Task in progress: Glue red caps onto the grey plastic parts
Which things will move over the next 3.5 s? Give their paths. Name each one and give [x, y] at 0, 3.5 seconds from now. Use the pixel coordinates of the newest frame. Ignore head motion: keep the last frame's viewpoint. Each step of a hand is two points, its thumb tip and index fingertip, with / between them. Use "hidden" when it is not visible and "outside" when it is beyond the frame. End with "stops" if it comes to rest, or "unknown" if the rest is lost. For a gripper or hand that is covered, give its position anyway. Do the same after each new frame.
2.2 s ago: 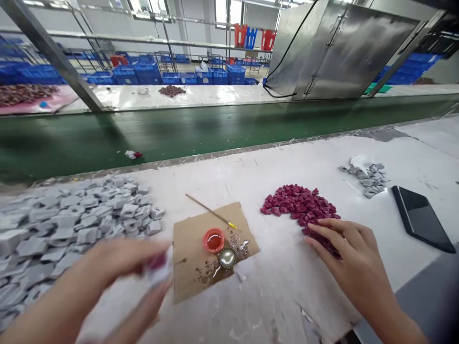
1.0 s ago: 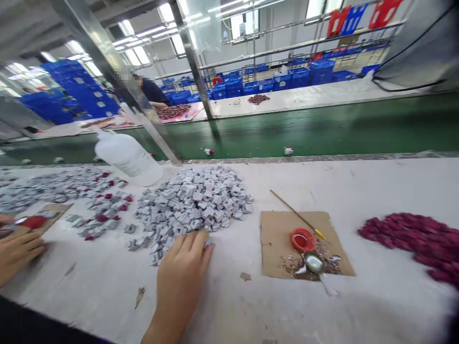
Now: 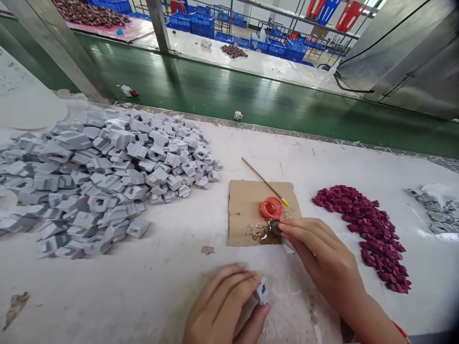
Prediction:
grey plastic part: [261, 290] [238, 113]
red cap: [275, 226] [244, 114]
left hand: [256, 300]/[260, 284] [246, 291]/[256, 274]
right hand: [293, 233]/[279, 229] [303, 255]/[291, 246]

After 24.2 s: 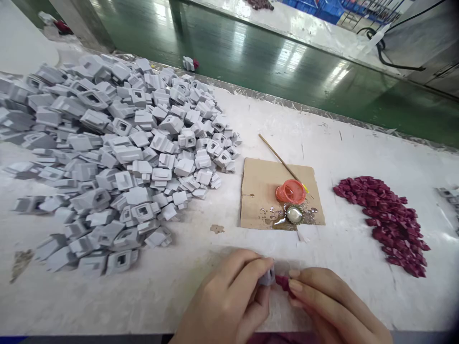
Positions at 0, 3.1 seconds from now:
grey plastic part: [267, 277] [315, 65]
red cap: [283, 282] [323, 68]
right hand: [305, 307]/[290, 289] [376, 295]/[370, 279]

